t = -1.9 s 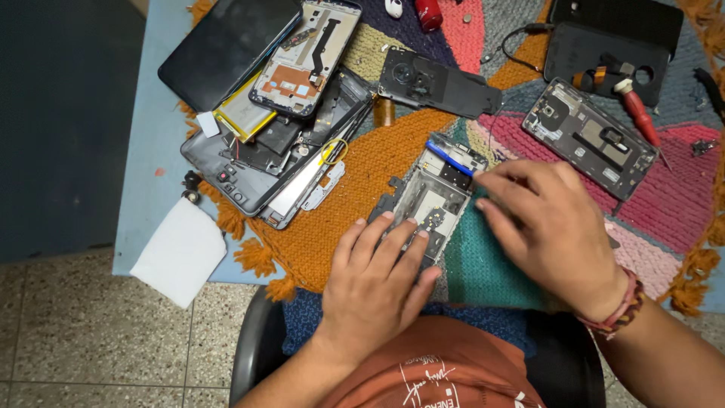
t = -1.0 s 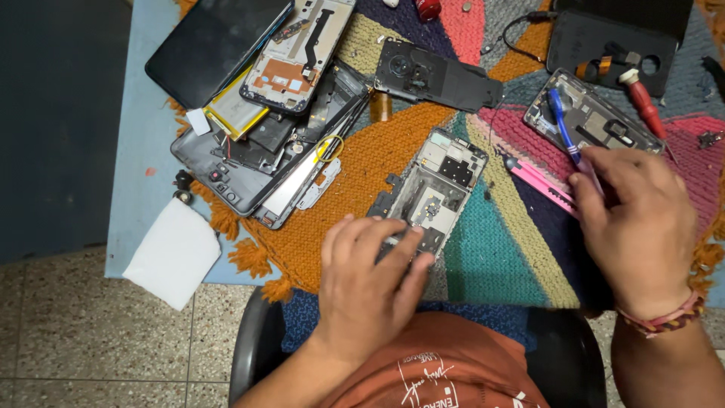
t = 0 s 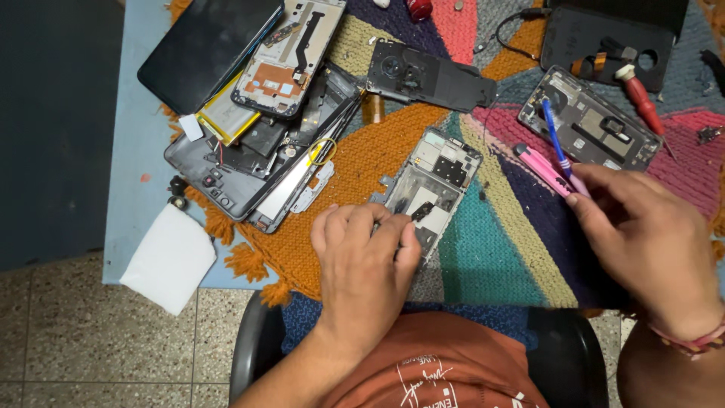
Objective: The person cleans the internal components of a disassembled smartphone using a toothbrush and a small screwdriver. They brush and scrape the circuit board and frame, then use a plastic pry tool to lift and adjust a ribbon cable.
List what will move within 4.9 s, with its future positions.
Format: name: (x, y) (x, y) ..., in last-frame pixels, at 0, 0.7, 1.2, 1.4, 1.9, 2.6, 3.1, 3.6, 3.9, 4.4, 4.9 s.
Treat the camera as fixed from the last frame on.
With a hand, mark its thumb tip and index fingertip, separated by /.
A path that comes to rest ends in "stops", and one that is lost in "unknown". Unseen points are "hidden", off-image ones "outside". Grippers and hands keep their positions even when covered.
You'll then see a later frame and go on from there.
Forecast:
red screwdriver with white cap: (645, 104) (649, 97) (681, 88) (709, 119) (499, 220) (481, 218) (475, 227) (460, 234) (461, 244) (459, 237) (462, 232)
small black circuit board: (420, 212) (419, 211) (417, 213) (418, 210) (423, 212) (423, 214) (428, 222) stops
left hand: (413, 233)/(405, 220) (413, 227)/(404, 216) (410, 232)/(411, 209) (409, 231)/(409, 208) (412, 235)/(411, 212) (415, 233)/(413, 212) (428, 237)/(418, 220) (421, 239)/(423, 222) stops
right hand: (573, 200)/(581, 169) (656, 119)/(662, 101) (671, 110)/(684, 89) (671, 137)/(695, 117) (469, 225)/(488, 204) (460, 226)/(474, 202) (453, 234)/(465, 211) (443, 244)/(454, 219) (445, 245)/(450, 223) (447, 240)/(452, 220) (443, 239)/(455, 215)

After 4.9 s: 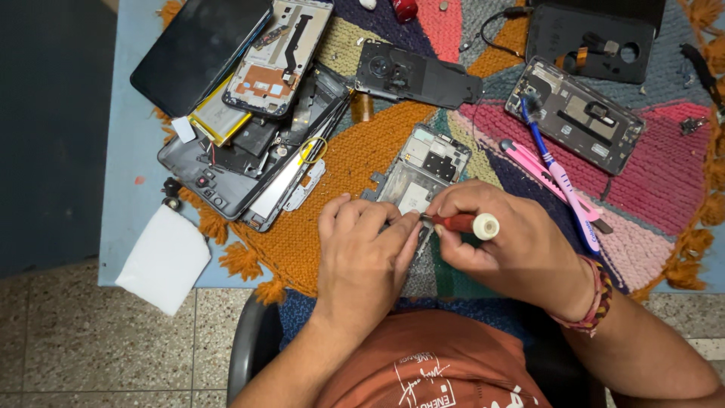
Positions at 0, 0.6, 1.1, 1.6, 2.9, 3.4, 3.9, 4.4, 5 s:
blue and pink toothbrush: (557, 172) (557, 172) (557, 172) (557, 172) (557, 172) (562, 173) (573, 173) (489, 243) (473, 239)
red screwdriver with white cap: (455, 223) (461, 267) (454, 264) (454, 266) (488, 181) stops
small black circuit board: (423, 218) (425, 217) (424, 218) (424, 218) (415, 207) (414, 209) (414, 209) (415, 210) (408, 205)
left hand: (417, 232)/(415, 215) (418, 234)/(416, 216) (416, 235)/(415, 218) (416, 234)/(415, 216) (402, 225)/(400, 204) (393, 235)/(393, 214) (410, 258)/(399, 227) (415, 266)/(402, 233) (416, 268)/(408, 234)
right hand: (438, 232)/(447, 207) (444, 261)/(443, 245) (455, 277)/(446, 265) (446, 275)/(441, 267) (491, 213)/(498, 170) (551, 192)/(570, 163) (571, 181)/(577, 159) (498, 271)/(482, 243) (486, 268)/(467, 239)

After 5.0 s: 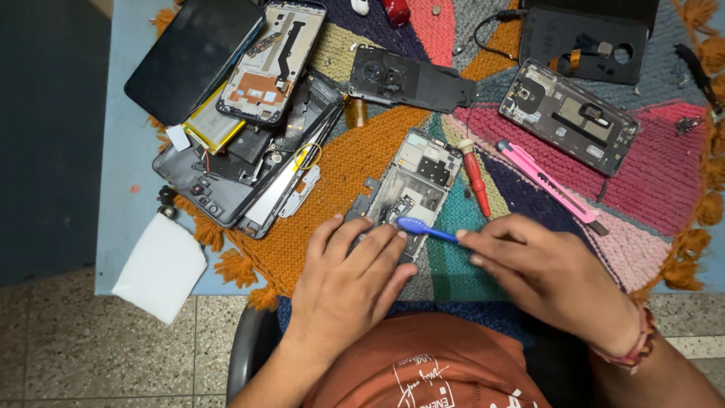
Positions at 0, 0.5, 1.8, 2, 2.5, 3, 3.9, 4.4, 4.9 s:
blue and pink toothbrush: (467, 241) (467, 226) (454, 242) (466, 222) (485, 201) (547, 159) (486, 212) (476, 229) (477, 225)
right hand: (481, 269)/(462, 240) (479, 251)/(459, 224) (472, 264)/(448, 238) (478, 247)/(457, 220) (479, 238)/(485, 195) (537, 172)/(547, 142) (484, 229)/(482, 196) (485, 257)/(468, 227) (490, 253)/(468, 222)

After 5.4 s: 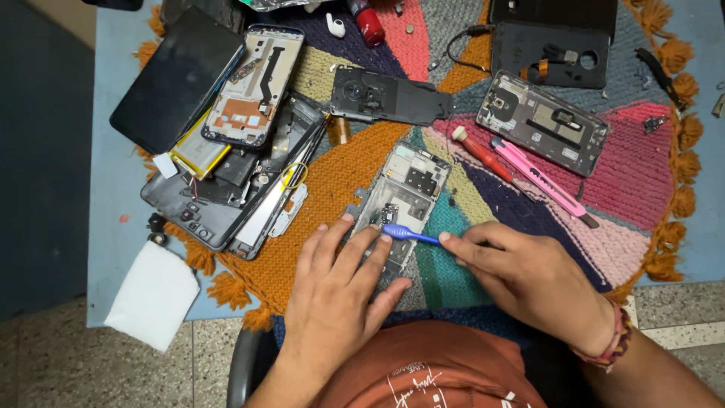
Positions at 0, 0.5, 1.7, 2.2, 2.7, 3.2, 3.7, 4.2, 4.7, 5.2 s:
blue and pink toothbrush: (451, 244) (462, 227) (460, 239) (460, 230) (482, 211) (496, 204) stops
red screwdriver with white cap: (489, 160) (489, 160) (489, 160) (489, 160) (489, 160) (490, 157) (488, 160) (489, 163) (556, 208) (508, 275)
small black circuit board: (389, 215) (390, 218) (393, 219) (393, 223) (396, 225) (398, 231) (400, 233) stops
left hand: (405, 284)/(384, 238) (405, 285)/(387, 240) (402, 285)/(391, 241) (402, 285)/(391, 244) (405, 284)/(391, 242) (405, 289)/(398, 249) (401, 289)/(401, 256) (402, 287)/(399, 257) (401, 290)/(405, 259) (413, 295)/(397, 245)
right hand: (475, 267)/(442, 240) (477, 249)/(455, 223) (483, 263)/(452, 239) (473, 252)/(452, 226) (504, 228)/(489, 206) (500, 200)/(503, 175) (500, 185)/(498, 164) (503, 179)/(502, 157) (522, 204)/(539, 192) (467, 266)/(481, 266)

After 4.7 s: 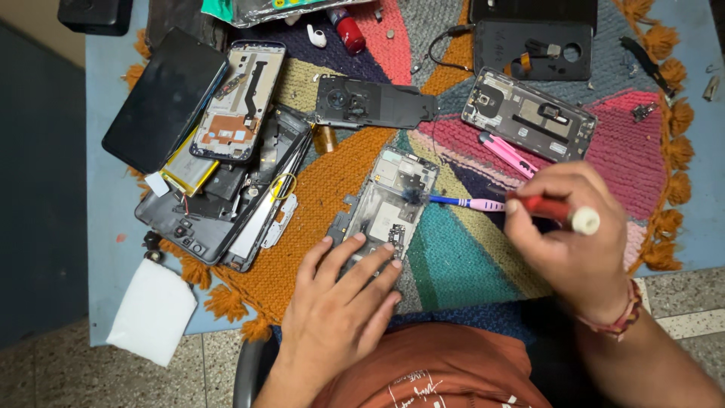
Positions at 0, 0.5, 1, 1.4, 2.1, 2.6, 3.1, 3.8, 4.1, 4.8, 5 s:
red screwdriver with white cap: (544, 207) (498, 278) (473, 282) (465, 284) (466, 285) (463, 284) (459, 279) stops
left hand: (394, 297)/(397, 265) (406, 302)/(388, 252) (409, 306)/(397, 258) (408, 306)/(396, 258) (407, 305)/(396, 259) (404, 305)/(395, 254) stops
right hand: (511, 204)/(527, 192) (459, 269)/(472, 269) (435, 278)/(449, 275) (429, 279)/(442, 277) (429, 280)/(445, 281) (428, 280)/(440, 278) (426, 276)/(435, 274) (422, 276)/(429, 273) (421, 275)/(431, 272) (419, 269)/(433, 268) (419, 269)/(434, 269)

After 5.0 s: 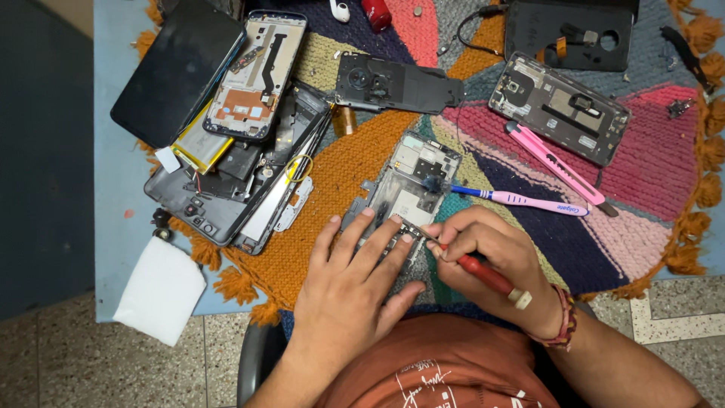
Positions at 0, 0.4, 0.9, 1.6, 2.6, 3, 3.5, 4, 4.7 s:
red screwdriver with white cap: (472, 266) (473, 267) (472, 267) (474, 265) (472, 267) (471, 265) (473, 267) (480, 263) (441, 237)
right hand: (434, 257)/(450, 258) (435, 258)/(451, 259) (435, 260)/(450, 259) (435, 256)/(450, 256) (435, 260)/(450, 260) (436, 258)/(450, 260) (436, 259)/(451, 261) (444, 249)/(446, 247) (430, 245)/(428, 232)

